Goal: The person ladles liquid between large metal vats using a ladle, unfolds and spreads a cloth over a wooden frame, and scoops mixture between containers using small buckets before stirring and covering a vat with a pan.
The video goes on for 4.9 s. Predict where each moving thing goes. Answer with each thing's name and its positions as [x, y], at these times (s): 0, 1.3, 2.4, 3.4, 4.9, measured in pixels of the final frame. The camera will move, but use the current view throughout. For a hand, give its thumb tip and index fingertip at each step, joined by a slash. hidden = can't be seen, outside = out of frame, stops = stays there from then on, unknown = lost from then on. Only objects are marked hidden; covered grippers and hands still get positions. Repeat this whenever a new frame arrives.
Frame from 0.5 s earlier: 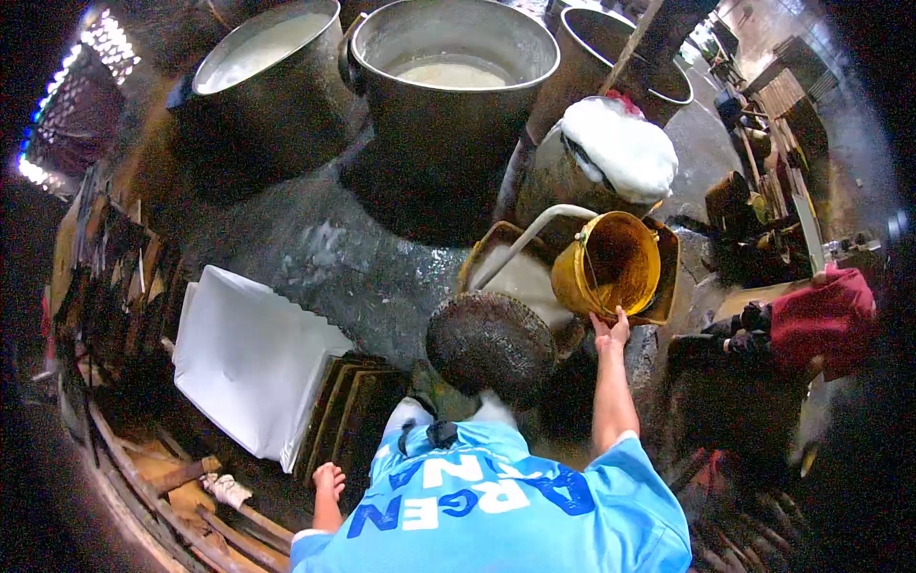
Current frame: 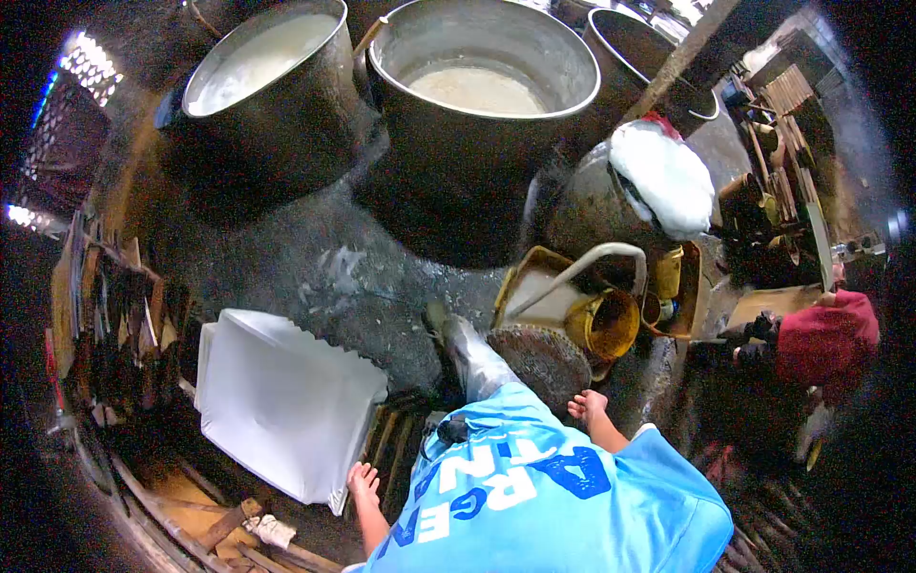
wide metal ladle with wooden handle: [364, 64] [363, 61] [729, 176] [676, 180] [711, 216]
left hand: [358, 466]/[358, 463] [296, 197]/[302, 198] [365, 172]/[367, 177] [406, 152]/[407, 152] [385, 149]/[388, 150]
right hand: [585, 388]/[582, 389] [361, 45]/[365, 44] [728, 209]/[734, 209] [718, 209]/[721, 198] [756, 238]/[762, 225]

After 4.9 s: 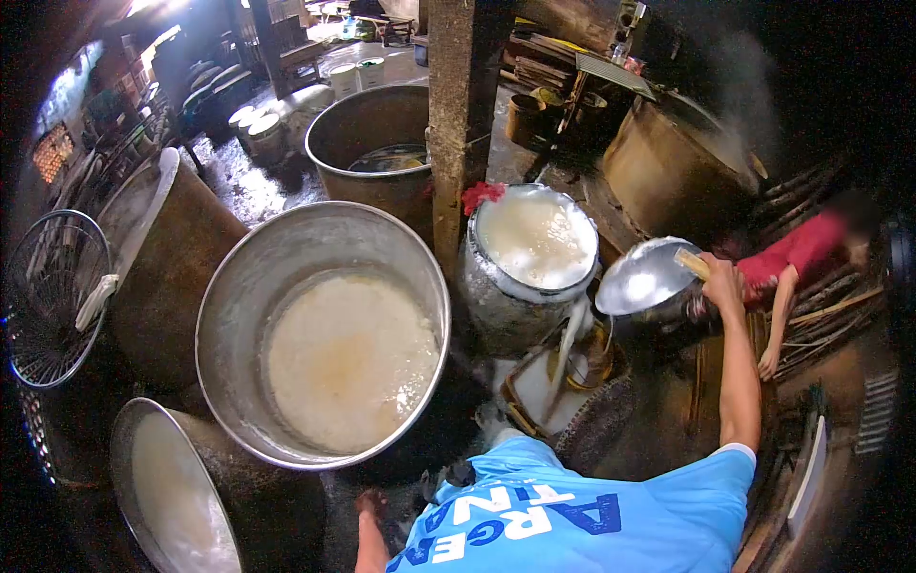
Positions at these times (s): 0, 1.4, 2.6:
wide metal ladle with wooden handle: [650, 276] [515, 186] [262, 333]
left hand: [371, 488]/[374, 486] [363, 493]/[367, 492] [355, 564]/[358, 563]
right hand: [709, 275]/[702, 255] [557, 198]/[552, 178] [291, 404]/[289, 404]

